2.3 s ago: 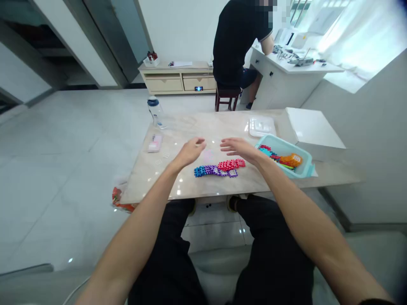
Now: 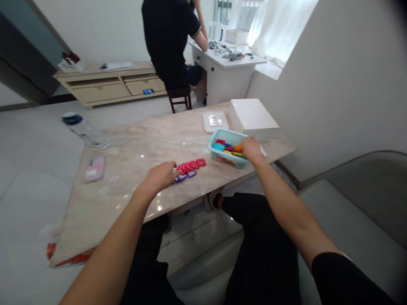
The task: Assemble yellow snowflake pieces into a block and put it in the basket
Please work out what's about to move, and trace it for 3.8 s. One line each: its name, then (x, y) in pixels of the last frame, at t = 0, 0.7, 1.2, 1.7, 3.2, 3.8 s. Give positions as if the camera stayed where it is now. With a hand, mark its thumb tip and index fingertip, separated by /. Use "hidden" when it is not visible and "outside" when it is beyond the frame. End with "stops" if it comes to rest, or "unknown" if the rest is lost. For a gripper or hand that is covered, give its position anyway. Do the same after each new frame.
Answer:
orange snowflake pieces: (238, 148) (236, 152) (234, 151) (237, 148) (175, 167) (174, 175)
left hand: (181, 172)/(177, 170) (178, 183)/(174, 181) (176, 182)/(173, 182) (180, 179)/(174, 181) (153, 176)/(152, 172) (156, 182)/(154, 180)
right hand: (244, 148)/(244, 143) (239, 155)/(242, 153) (235, 157)/(239, 153) (237, 154)/(243, 149) (179, 174)/(176, 166) (178, 188)/(173, 169)

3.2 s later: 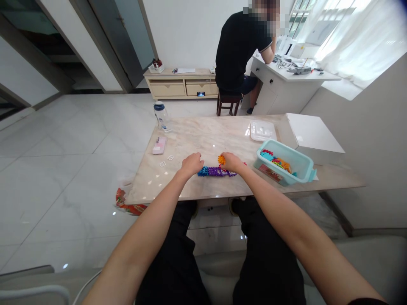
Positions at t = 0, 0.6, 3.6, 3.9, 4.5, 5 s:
orange snowflake pieces: (222, 159) (220, 165) (237, 178) stops
green and teal snowflake pieces: (268, 157) (268, 157) (274, 158) (264, 137) (229, 156) (218, 163)
left hand: (204, 161)/(201, 158) (205, 167)/(202, 165) (220, 170)/(217, 169) (215, 172)/(211, 171) (203, 168)/(201, 163) (203, 172)/(202, 166)
right hand: (221, 166)/(221, 159) (218, 178)/(216, 161) (268, 151)/(267, 157) (264, 133)/(255, 137) (221, 154)/(226, 158) (211, 170)/(224, 153)

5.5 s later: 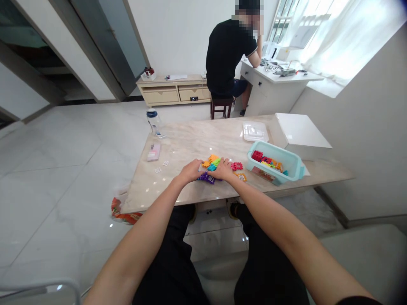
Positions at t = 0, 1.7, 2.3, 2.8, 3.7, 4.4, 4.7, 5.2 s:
blue and purple snowflake pieces: (206, 178) (206, 178) (212, 178) (211, 177) (199, 170) stops
orange snowflake pieces: (239, 176) (239, 176) (232, 174) (231, 172) stops
left hand: (205, 173)/(205, 164) (195, 178)/(193, 167) (205, 188)/(200, 163) (207, 181)/(204, 161) (217, 173)/(213, 164) (232, 179)/(226, 171) (224, 178)/(219, 171) (226, 181)/(220, 174)
right hand: (208, 174)/(223, 158) (225, 177)/(222, 164) (237, 187)/(239, 164) unknown

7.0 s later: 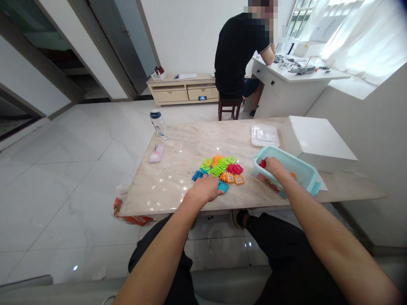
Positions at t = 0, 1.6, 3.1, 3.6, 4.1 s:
red snowflake pieces: (263, 164) (210, 166) stops
multicolored bunch of snowflake gears: (282, 175) (282, 175) (282, 175) (279, 170) (273, 166)
left hand: (223, 192)/(218, 185) (209, 175)/(209, 164) (220, 169)/(218, 168) (239, 173)/(238, 171) (229, 177)/(227, 175)
right hand: (265, 168)/(265, 169) (211, 168)/(216, 168) (282, 153)/(277, 150) (274, 179)/(283, 172) (268, 176)/(280, 169)

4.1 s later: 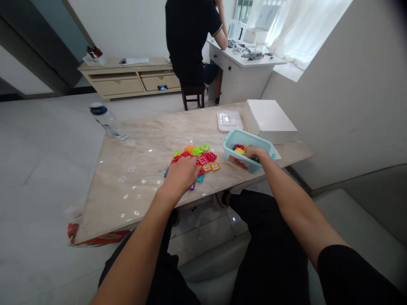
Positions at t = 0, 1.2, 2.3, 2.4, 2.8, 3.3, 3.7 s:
multicolored bunch of snowflake gears: (240, 150) (232, 151) (231, 154) (229, 153) (228, 154) stops
light blue plastic basket: (249, 152) (249, 152) (242, 155) (241, 156) (241, 155) stops
left hand: (201, 168)/(199, 167) (201, 173)/(197, 171) (196, 176)/(192, 170) stops
right hand: (237, 160)/(246, 152) (232, 150)/(235, 151) (230, 149)/(236, 153) (226, 149)/(232, 153) (222, 153)/(230, 155) unknown

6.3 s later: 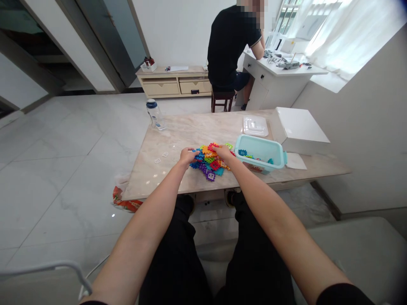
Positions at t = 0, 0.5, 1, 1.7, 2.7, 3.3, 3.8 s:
left hand: (201, 152)/(196, 150) (202, 156)/(199, 152) (204, 167)/(202, 157) (203, 171)/(202, 158) (196, 156)/(195, 154) (200, 159)/(198, 156) (205, 160)/(203, 155)

